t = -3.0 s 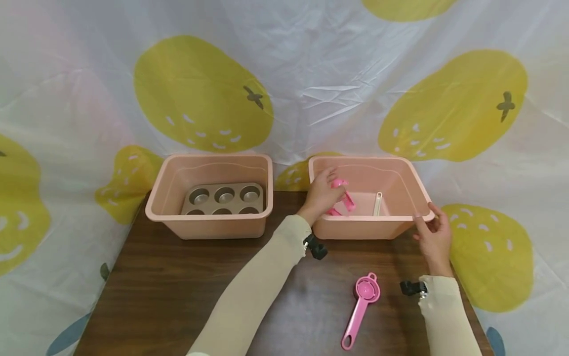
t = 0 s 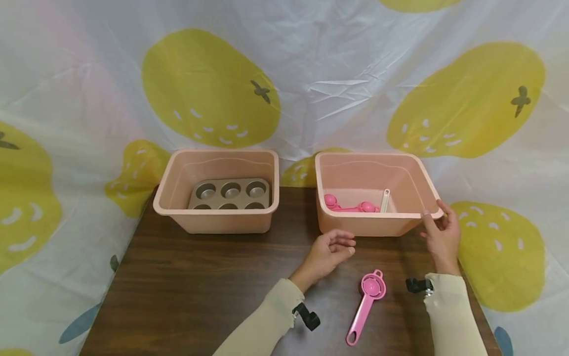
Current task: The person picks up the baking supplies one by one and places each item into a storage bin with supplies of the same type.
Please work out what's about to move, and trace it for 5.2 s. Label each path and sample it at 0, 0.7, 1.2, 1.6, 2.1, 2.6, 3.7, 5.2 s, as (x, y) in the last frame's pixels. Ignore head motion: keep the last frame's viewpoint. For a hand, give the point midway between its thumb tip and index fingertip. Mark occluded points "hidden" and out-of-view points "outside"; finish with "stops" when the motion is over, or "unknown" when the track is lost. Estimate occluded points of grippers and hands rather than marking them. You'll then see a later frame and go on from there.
pink egg separator: (367, 302) (367, 302) (367, 302) (367, 302) (369, 302) (367, 303) (366, 288) (370, 241)
left hand: (354, 240) (355, 260) (361, 274) (365, 279) (373, 281) (370, 281) (366, 267) (368, 219)

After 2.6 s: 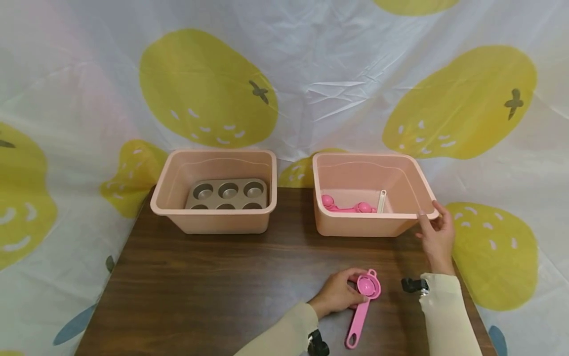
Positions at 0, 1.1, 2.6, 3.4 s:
pink egg separator: (364, 303) (363, 288) (367, 241) (359, 202)
left hand: (366, 281) (363, 267) (365, 219) (355, 186)

